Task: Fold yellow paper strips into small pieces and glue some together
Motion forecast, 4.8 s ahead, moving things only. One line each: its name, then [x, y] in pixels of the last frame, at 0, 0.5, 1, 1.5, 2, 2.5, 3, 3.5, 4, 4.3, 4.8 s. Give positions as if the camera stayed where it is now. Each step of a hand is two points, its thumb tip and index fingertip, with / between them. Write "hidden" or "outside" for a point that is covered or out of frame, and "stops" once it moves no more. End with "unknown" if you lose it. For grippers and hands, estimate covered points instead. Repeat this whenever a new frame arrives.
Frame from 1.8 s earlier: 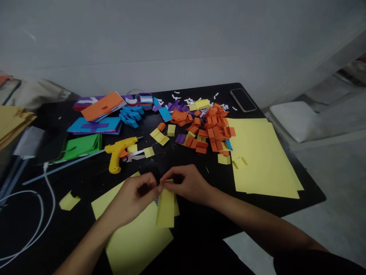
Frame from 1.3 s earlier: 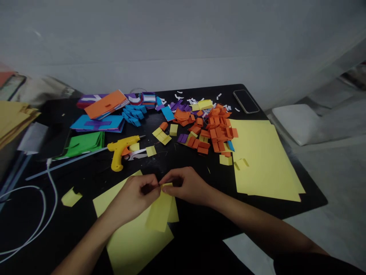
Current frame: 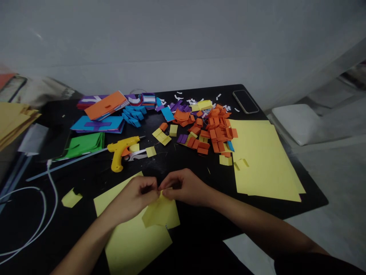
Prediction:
folded yellow paper strip: [160, 208] [167, 200] [169, 196] [168, 196] [167, 190] [168, 188] [169, 196] [166, 196] [166, 192] stops
left hand: [158, 193]/[150, 199] [160, 184]/[158, 190] [163, 181]/[161, 190] [163, 179]/[161, 189] [161, 181]/[162, 177] [163, 177]/[162, 177] [165, 180]/[161, 184] [162, 179]/[157, 185] [163, 181]/[158, 185] [163, 182]/[161, 184] [162, 180]/[162, 183]
right hand: [162, 196]/[159, 192] [160, 187]/[162, 181] [163, 180]/[163, 177] [163, 179]/[165, 175] [164, 176]/[163, 172] [164, 177]/[164, 173] [163, 181]/[163, 176] [163, 179]/[162, 176] [162, 180]/[164, 179] [164, 179]/[164, 180] [164, 177]/[165, 178]

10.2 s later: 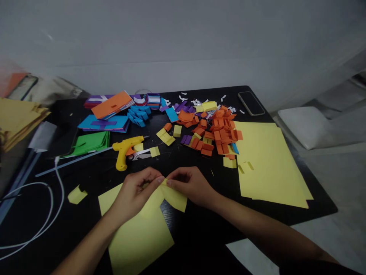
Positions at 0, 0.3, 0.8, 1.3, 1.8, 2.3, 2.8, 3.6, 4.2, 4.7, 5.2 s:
folded yellow paper strip: [165, 192] [165, 192] [167, 189] [169, 191] [166, 191] [165, 184] [164, 185] [160, 179] [160, 180] [161, 180] [160, 174]
left hand: [164, 178]/[163, 183] [163, 177]/[162, 185] [162, 176]/[160, 186] [163, 176]/[162, 185] [164, 176]/[165, 184] [167, 193]/[171, 174] [170, 193]/[171, 176] [167, 185]/[165, 170] [166, 187]/[166, 170] [166, 188]/[166, 171] [164, 184]/[164, 177]
right hand: [165, 183]/[165, 183] [164, 184]/[165, 185] [167, 180]/[167, 180] [168, 175]/[168, 179] [165, 181]/[165, 176] [171, 177]/[172, 173] [170, 177]/[171, 174] [170, 177]/[171, 172] [169, 183]/[167, 179] [169, 185]/[171, 180] [167, 185]/[170, 178]

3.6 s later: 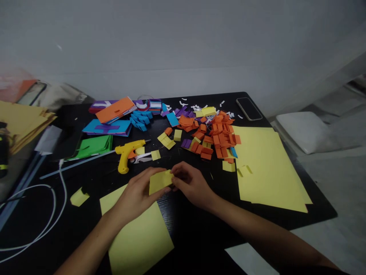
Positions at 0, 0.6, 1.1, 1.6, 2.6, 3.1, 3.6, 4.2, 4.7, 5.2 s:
folded yellow paper strip: [161, 182] [161, 182] [161, 182] [161, 177] [158, 173] [168, 171] [170, 169] [169, 167] [172, 167] [174, 167]
left hand: [168, 188]/[166, 173] [167, 189]/[167, 173] [167, 191]/[167, 174] [164, 187]/[164, 180] [163, 186]/[163, 180] [164, 190]/[169, 180] [162, 185]/[168, 182] [164, 187]/[169, 184] [163, 184]/[167, 180] [160, 183]/[167, 181]
right hand: [171, 179]/[171, 175] [169, 186]/[168, 182] [169, 188]/[171, 183] [167, 188]/[170, 181] [168, 194]/[166, 179] [166, 192]/[173, 172] [168, 182]/[170, 176] [167, 183]/[171, 175] [167, 182]/[172, 178] [166, 185]/[173, 180]

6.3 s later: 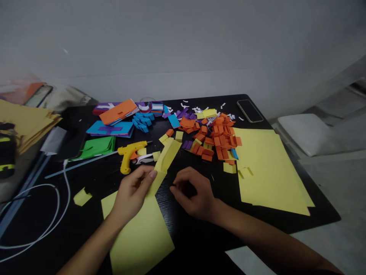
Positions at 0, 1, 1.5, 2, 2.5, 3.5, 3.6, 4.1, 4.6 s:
folded yellow paper strip: [163, 166] [167, 180] [165, 186] [162, 173] [166, 182] [169, 209] [167, 212] stops
left hand: [158, 172]/[159, 176] [163, 181]/[159, 183] [155, 185]/[159, 186] [158, 178]/[160, 180] [158, 185]/[167, 182] [164, 191]/[163, 191] stops
right hand: [172, 189]/[174, 183] [169, 182]/[168, 180] [171, 182]/[164, 181] [170, 182]/[168, 173] [173, 177]/[170, 171] [172, 190]/[164, 190] [170, 192]/[163, 190] [167, 192]/[165, 189] [167, 192]/[166, 189]

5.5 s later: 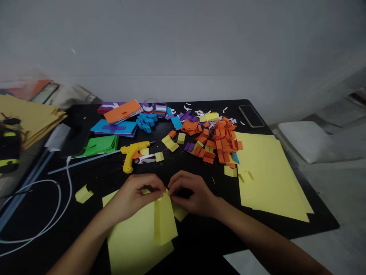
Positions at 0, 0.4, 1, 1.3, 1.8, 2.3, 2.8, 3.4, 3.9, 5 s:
left hand: [163, 191]/[164, 194] [164, 193]/[165, 196] [164, 192]/[164, 196] [163, 189]/[163, 192] [166, 191]/[161, 188] [166, 195]/[162, 194] [164, 197]/[165, 199] [164, 199]/[163, 205] [163, 199]/[164, 205] [165, 205]/[165, 206]
right hand: [169, 199]/[168, 197] [167, 198]/[167, 197] [168, 197]/[170, 196] [168, 192]/[169, 186] [170, 200]/[161, 195] [170, 200]/[164, 198] [169, 199]/[165, 195] [168, 202]/[163, 199] [168, 204]/[164, 198] [167, 208]/[165, 201]

